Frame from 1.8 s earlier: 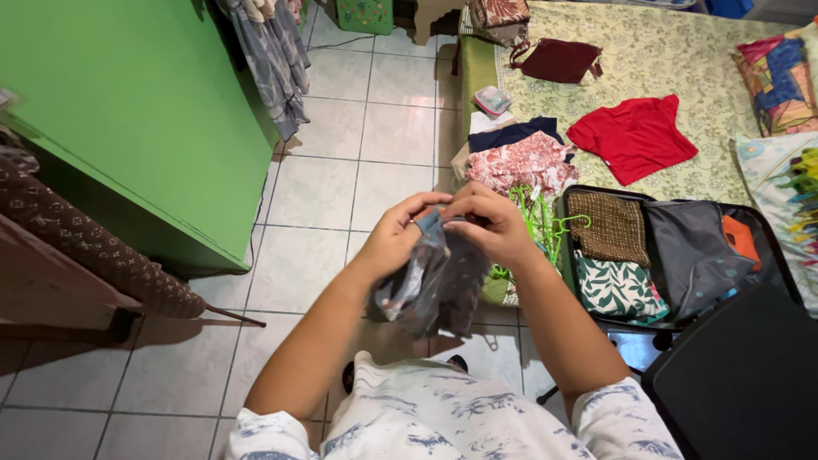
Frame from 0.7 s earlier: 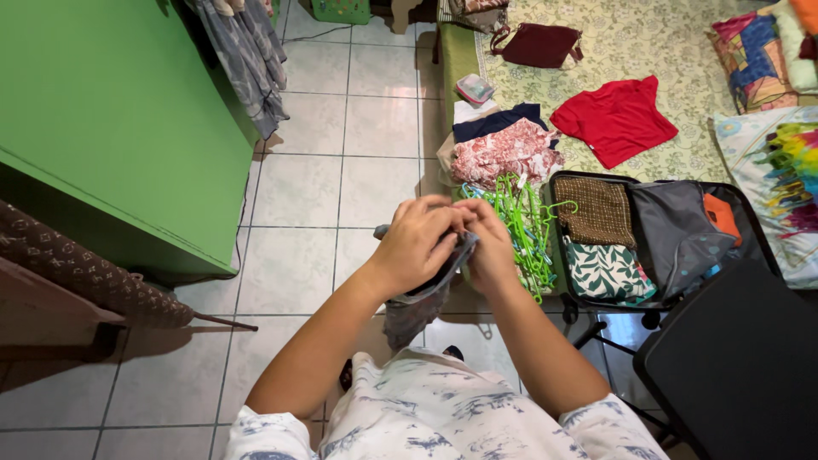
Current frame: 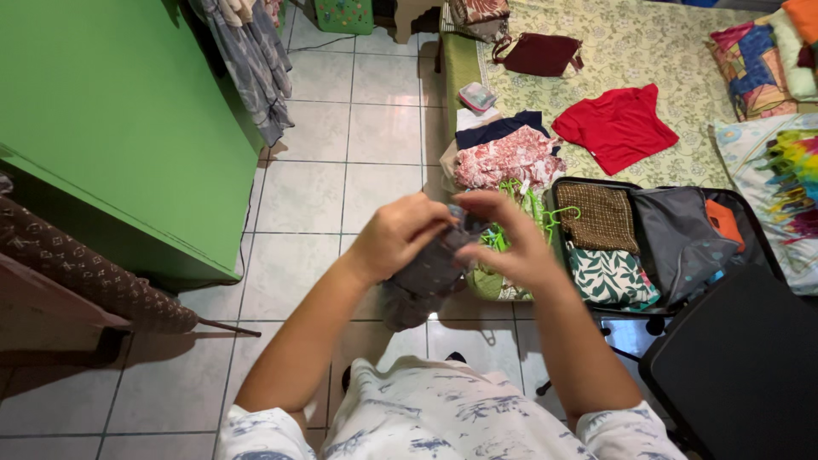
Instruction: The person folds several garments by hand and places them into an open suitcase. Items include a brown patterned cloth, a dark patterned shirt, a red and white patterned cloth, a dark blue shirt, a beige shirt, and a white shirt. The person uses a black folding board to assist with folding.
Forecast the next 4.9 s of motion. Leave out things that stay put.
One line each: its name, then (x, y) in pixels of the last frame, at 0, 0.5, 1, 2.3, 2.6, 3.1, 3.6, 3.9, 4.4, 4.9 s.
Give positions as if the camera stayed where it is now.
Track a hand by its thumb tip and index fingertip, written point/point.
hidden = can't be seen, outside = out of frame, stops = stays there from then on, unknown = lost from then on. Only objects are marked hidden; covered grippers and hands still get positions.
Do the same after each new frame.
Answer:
gray shirt with orange pattern: (428, 275) (435, 273) (424, 275) (435, 263) (425, 257) (436, 258) (440, 251) (425, 266) (465, 237) (456, 239)
left hand: (442, 225)/(446, 216) (412, 256)/(413, 240) (397, 273)/(402, 252) (396, 273)/(378, 261) (465, 286)/(434, 254) (380, 280)/(379, 274) (403, 276)/(401, 244) (359, 277)/(363, 259) (414, 303)/(423, 275) (393, 272)/(385, 249)
right hand: (470, 253)/(472, 209) (466, 234)/(461, 214) (473, 226)/(458, 211) (481, 219)/(465, 198) (461, 222)/(445, 203) (493, 209)/(481, 193) (528, 183)/(522, 166) (522, 200)/(513, 189) (535, 141)/(532, 128) (535, 169)/(536, 150)

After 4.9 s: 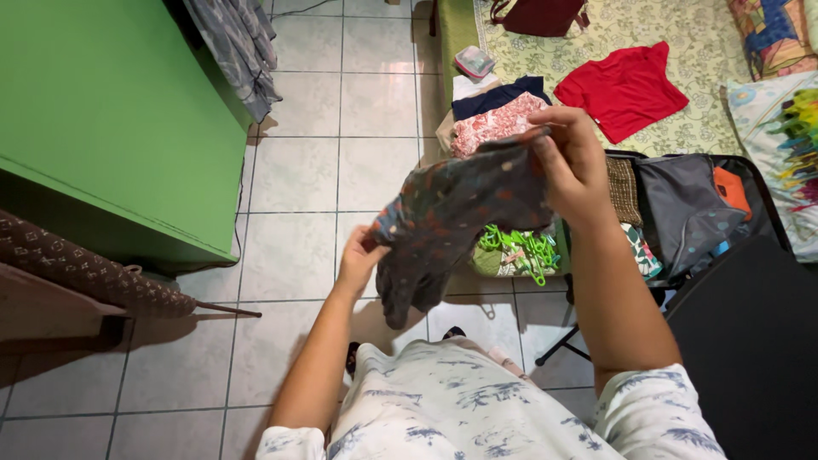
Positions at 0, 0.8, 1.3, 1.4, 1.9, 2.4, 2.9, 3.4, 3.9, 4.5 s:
gray shirt with orange pattern: (454, 215) (442, 222) (423, 266) (420, 262) (463, 258) (594, 287) (714, 316) (725, 327) (816, 347) (796, 356)
left hand: (390, 248)/(381, 225) (401, 228)/(410, 222) (371, 225)/(388, 239) (365, 226)/(387, 236) (403, 252)/(430, 250) (539, 289)/(570, 283) (769, 352)/(778, 352) outside (693, 328)/(687, 322) (677, 294)/(666, 297)
right hand: (538, 139)/(539, 119) (498, 220)/(473, 208) (475, 234)/(463, 231) (486, 250)/(472, 240) (533, 207)/(521, 210) (645, 220)/(654, 209) outside outside (817, 396)/outside (800, 410)/(802, 400)

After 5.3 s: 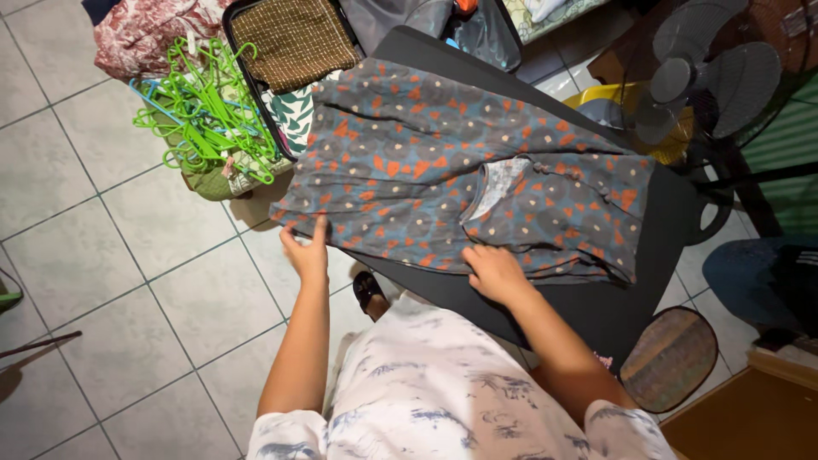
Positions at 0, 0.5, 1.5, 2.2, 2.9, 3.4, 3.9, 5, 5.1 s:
gray shirt with orange pattern: (460, 172) (464, 183) (458, 185) (453, 190) (460, 198) (476, 202) (458, 212) (448, 224) (451, 231)
left hand: (320, 225)/(296, 229) (299, 172)/(280, 157) (431, 149)/(436, 128) (490, 254)/(463, 210) (515, 301)/(520, 251) (533, 312)/(552, 271) (389, 130)/(390, 104) (427, 209)/(438, 187) (479, 228)/(496, 205)
right hand: (473, 276)/(471, 260) (450, 215)/(448, 218) (489, 173)/(506, 145) (548, 272)/(568, 232) (604, 260)/(618, 247) (648, 276)/(675, 243) (562, 165)/(558, 145) (644, 215)/(643, 194) (642, 209)/(644, 184)

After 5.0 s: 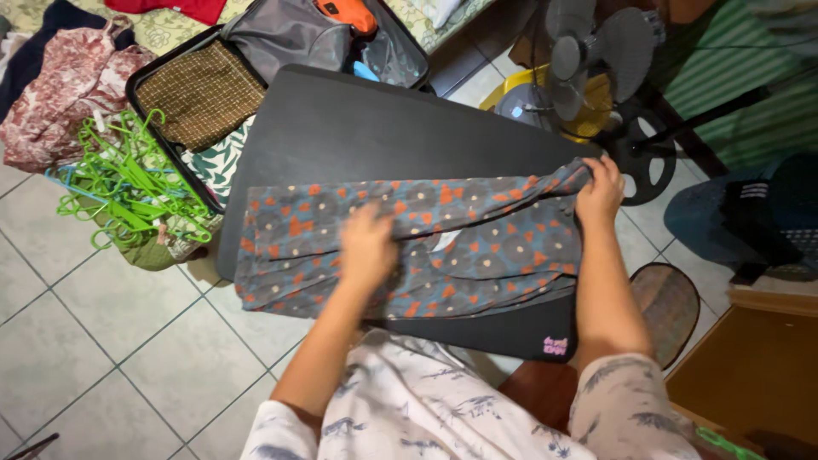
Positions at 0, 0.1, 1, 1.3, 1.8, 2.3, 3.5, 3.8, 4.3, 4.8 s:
gray shirt with orange pattern: (412, 245) (416, 250) (438, 241) (417, 237) (389, 236) (384, 244) (387, 260) (355, 275) (244, 283) (173, 210)
left hand: (385, 240)/(389, 215) (441, 243)/(450, 217) (501, 279)/(482, 218) (480, 264)/(471, 225) (424, 248)/(413, 215) (425, 257)/(418, 230) (358, 271)/(349, 270) (307, 255)/(293, 252) (150, 310)/(198, 282) (107, 222)/(123, 215)
right hand: (592, 181)/(586, 162) (590, 174)/(584, 150) (601, 227)/(606, 199) (521, 232)/(533, 182) (452, 226)/(460, 191) (494, 242)/(498, 217) (421, 274)/(422, 246) (377, 232)/(385, 183) (247, 224)/(264, 219) (194, 160)/(214, 155)

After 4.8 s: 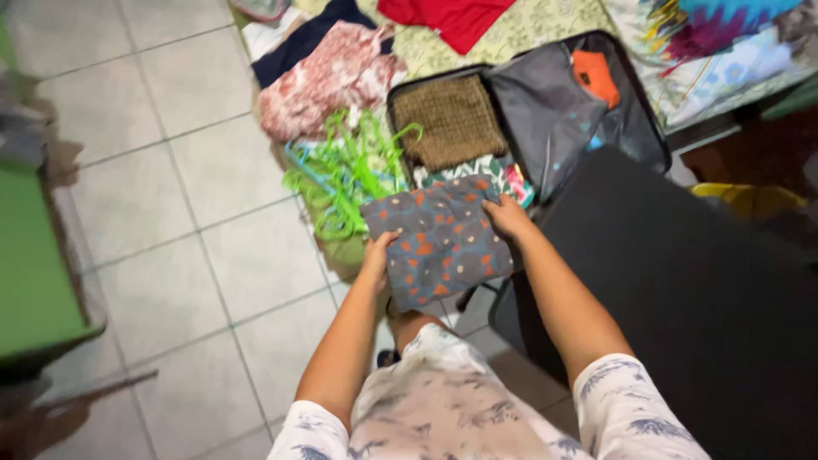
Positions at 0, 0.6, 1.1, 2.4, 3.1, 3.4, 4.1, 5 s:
gray shirt with orange pattern: (441, 239) (466, 184) (485, 195) stops
red and white patterned cloth: (330, 84) (330, 84) (330, 84) (332, 146) (245, 156) (186, 207) (206, 268) (182, 234)
left hand: (394, 231)/(396, 225) (439, 184)/(440, 151) (396, 162)/(396, 142) (261, 89)/(275, 90) (78, 157)/(53, 137) outside (4, 311)/(18, 290) outside
right hand: (479, 203)/(488, 201) (458, 197)/(495, 163) (428, 157)/(437, 153) (362, 103)/(349, 97) (221, 107)/(204, 84) (95, 171)/(52, 128) (199, 234)/(196, 223) (202, 179)/(205, 183)

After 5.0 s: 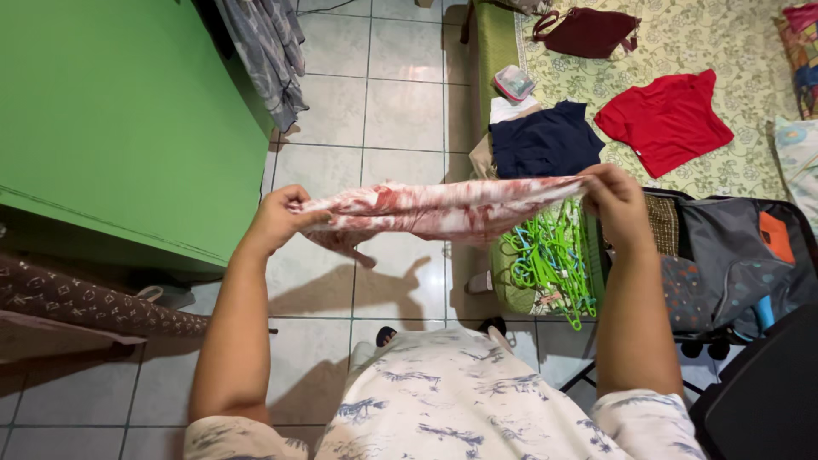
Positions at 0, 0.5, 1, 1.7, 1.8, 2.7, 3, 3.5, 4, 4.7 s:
red and white patterned cloth: (441, 212) (442, 209) (436, 214) (468, 210) (481, 224) (427, 218) (449, 202) (475, 231) (492, 235) (547, 252)
left hand: (325, 217)/(310, 213) (293, 182)/(292, 169) (337, 202)/(327, 169) (346, 213)/(339, 197) (348, 214)/(358, 213) (427, 187)/(460, 174) (395, 173)/(409, 160) (415, 170)/(428, 154) (453, 185)/(468, 186) (540, 192)/(532, 197)
right hand: (586, 179)/(584, 183) (590, 185)/(590, 174) (556, 211)/(551, 207) (602, 206)/(605, 203) (620, 209)/(624, 201) (479, 233)/(471, 218) (527, 224)/(508, 212) (566, 225)/(573, 202) (563, 213)/(549, 215) (612, 242)/(603, 241)

